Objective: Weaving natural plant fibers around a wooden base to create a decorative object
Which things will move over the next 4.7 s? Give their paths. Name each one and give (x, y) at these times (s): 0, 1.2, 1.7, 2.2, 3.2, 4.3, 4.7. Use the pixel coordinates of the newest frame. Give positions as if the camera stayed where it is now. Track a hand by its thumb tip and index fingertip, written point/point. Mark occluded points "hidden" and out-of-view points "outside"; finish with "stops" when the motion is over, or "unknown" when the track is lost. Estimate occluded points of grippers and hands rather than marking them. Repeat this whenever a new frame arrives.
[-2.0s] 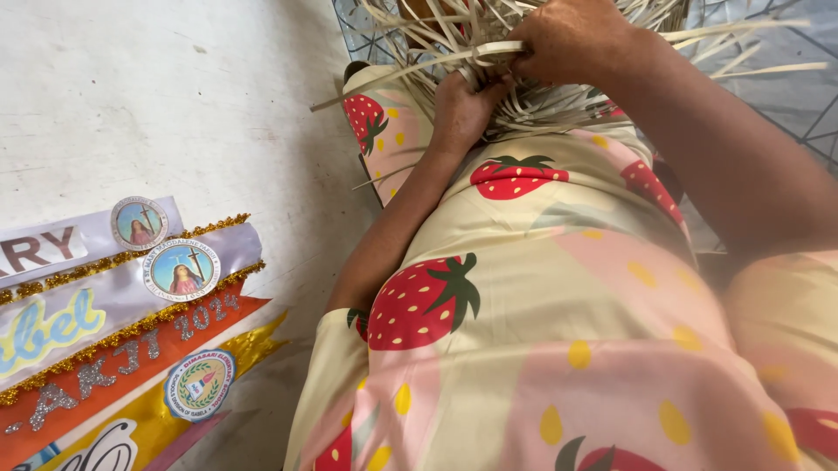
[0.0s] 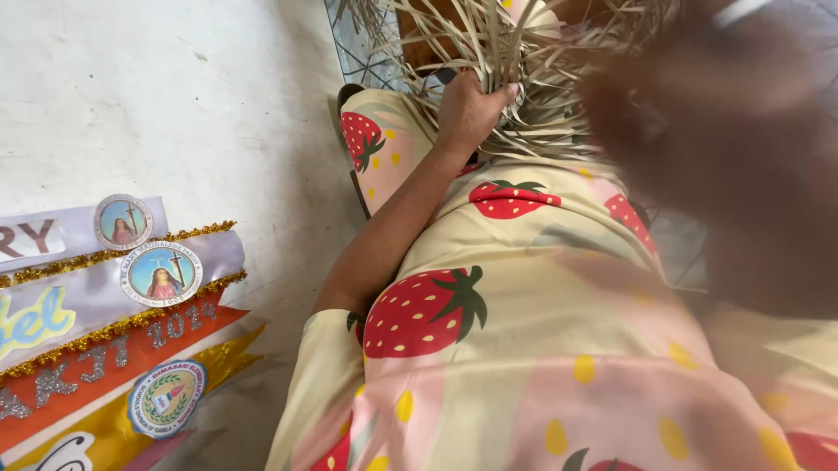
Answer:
partly woven palm fiber piece: (521, 102) (506, 116) (514, 100) (520, 97) (501, 127) stops
left hand: (517, 91)/(481, 107) (282, 83)/(290, 88) (471, 60)/(472, 50) (507, 53)/(501, 54) outside outside outside
right hand: (566, 124)/(518, 115) (522, 131)/(517, 118) (560, 65)/(558, 56) (525, 67)/(515, 66) (730, 27)/(716, 8) unknown

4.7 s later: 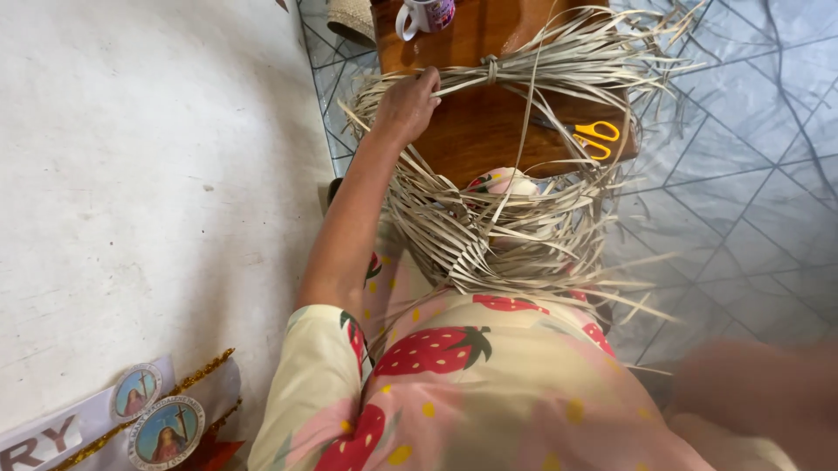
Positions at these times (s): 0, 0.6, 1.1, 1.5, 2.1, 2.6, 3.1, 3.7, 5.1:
tied bundle of palm strips: (492, 69) (509, 93) (496, 104) (492, 105) (502, 91) (514, 100) stops
single palm strip: hidden hidden hidden hidden (297, 26) (359, 346) (358, 465) (573, 313) (541, 300)
left hand: (437, 102)/(435, 94) (443, 157)/(453, 150) (415, 96)/(418, 96) (437, 104)/(440, 97) (47, 16)/outside (351, 380)/(359, 356) outside outside (377, 303)/(385, 293)

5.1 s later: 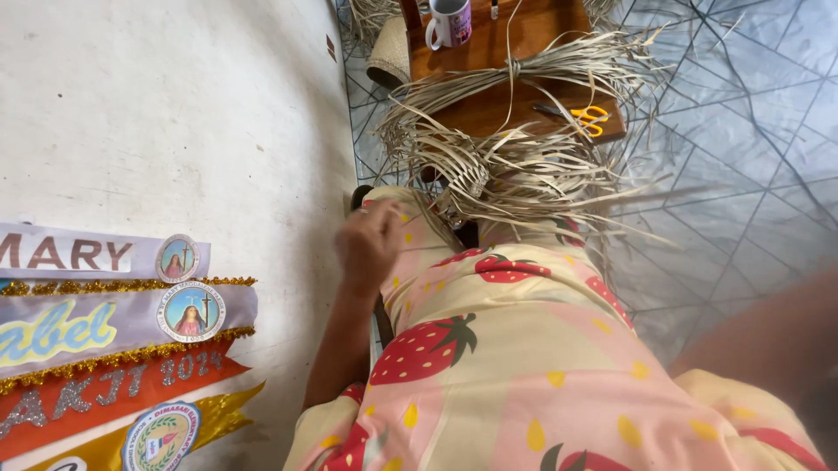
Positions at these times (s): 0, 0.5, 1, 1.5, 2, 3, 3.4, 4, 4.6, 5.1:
single palm strip: (537, 212) (515, 248) (448, 226) (511, 219) (557, 198) (497, 215) (449, 216) (422, 195) (425, 194) (413, 205)
left hand: (393, 214)/(401, 207) (501, 250)/(510, 241) (361, 176)/(363, 162) (464, 241)/(464, 238) (443, 220)/(450, 212) (492, 234)/(496, 209) (332, 204)/(342, 210) (302, 255)/(307, 253) (317, 250)/(323, 248) (318, 252)/(324, 251)

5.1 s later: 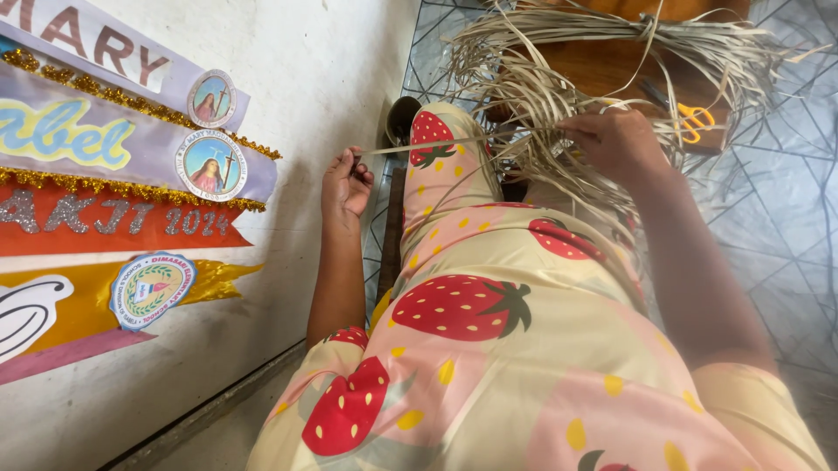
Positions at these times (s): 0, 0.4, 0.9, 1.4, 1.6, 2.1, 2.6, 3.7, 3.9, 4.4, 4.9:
partly woven palm fiber piece: (547, 128) (547, 128) (547, 128) (566, 150) (567, 151) (551, 158) (541, 159) (558, 158) (557, 168) (557, 153) (554, 153)
single palm strip: (471, 140) (472, 136) (539, 129) (586, 137) (605, 125) (535, 152) hidden hidden hidden hidden hidden
left hand: (348, 150)/(355, 151) (354, 147)/(345, 133) (538, 139)/(521, 128) (540, 163)/(532, 168) (537, 163)/(523, 172) (527, 158)/(526, 162) (520, 155)/(529, 156) (532, 164)/(534, 158) (534, 168)/(539, 157) (529, 158)/(537, 160) (531, 162)/(531, 155)
right hand: (566, 135)/(563, 123) (561, 131)/(562, 119) (558, 127)/(562, 118) (648, 106)/(655, 101) (785, 77)/(771, 64) (551, 149)/(544, 138) (544, 149)/(540, 149) (559, 142)/(564, 137) (532, 151)/(536, 145) (535, 190)/(542, 178) (544, 178)/(552, 176)

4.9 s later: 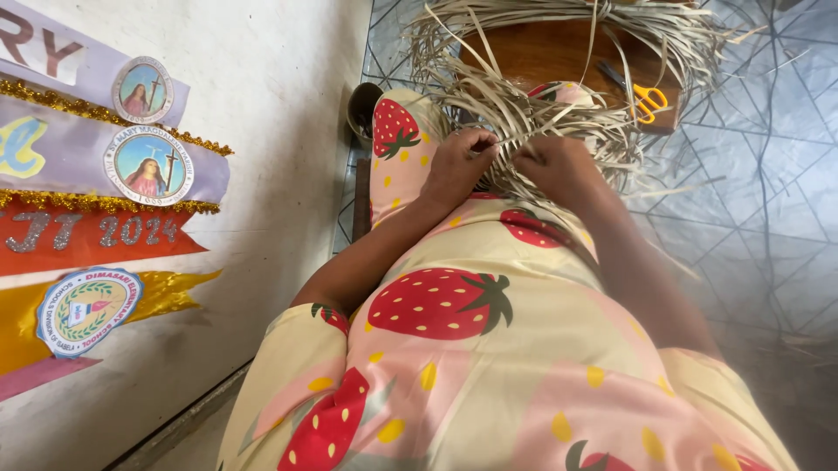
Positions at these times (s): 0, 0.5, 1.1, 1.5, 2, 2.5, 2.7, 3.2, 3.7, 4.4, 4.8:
partly woven palm fiber piece: (519, 137) (519, 140) (515, 144) (517, 146) (523, 144) (524, 145) (523, 144) (524, 152) (515, 150) (576, 153) (575, 159)
left hand: (498, 149)/(497, 142) (496, 152)/(495, 148) (500, 152)/(503, 147) (505, 152)/(502, 152) (499, 151)/(493, 160) (502, 155)/(499, 155) (506, 157)/(492, 162) (504, 161)/(492, 164) (506, 155)/(494, 166) (575, 147)/(575, 146) (556, 164)/(565, 159)
right hand: (511, 165)/(519, 162) (512, 162)/(521, 168) (524, 140)/(524, 131) (513, 131)/(528, 137) (520, 197)/(521, 186) (517, 181)/(530, 170) (515, 178)/(528, 173) (534, 153)/(542, 140) (518, 145)/(532, 136) (585, 138)/(615, 139) (596, 138)/(612, 147)

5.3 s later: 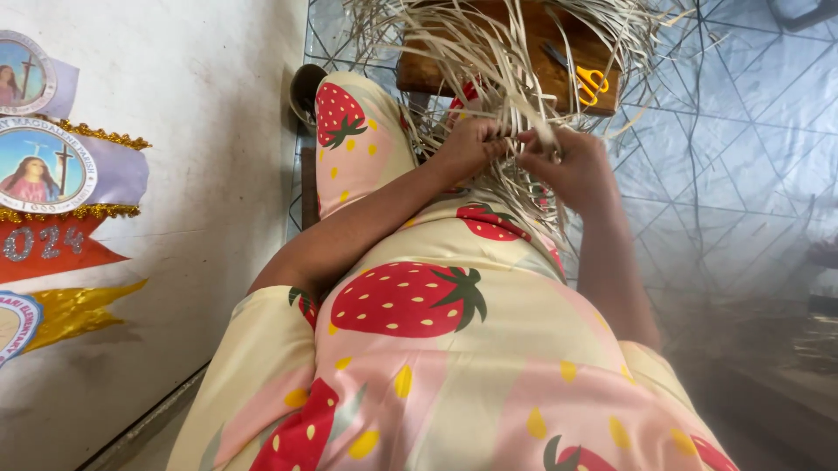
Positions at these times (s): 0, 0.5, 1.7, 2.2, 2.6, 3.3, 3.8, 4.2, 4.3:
left hand: (512, 143)/(488, 155) (497, 142)/(501, 131) (500, 147)/(493, 152) (502, 136)/(506, 139) (506, 143)/(500, 144) (506, 141)/(485, 154) (499, 134)/(483, 146) (507, 155)/(497, 157) (501, 164)/(495, 160)
right hand: (520, 167)/(528, 165) (510, 161)/(530, 160) (524, 140)/(527, 133) (514, 139)/(546, 141) (511, 138)/(541, 131) (506, 174)/(520, 143) (502, 169)/(525, 163) (522, 153)/(526, 150) (523, 143)/(526, 143)

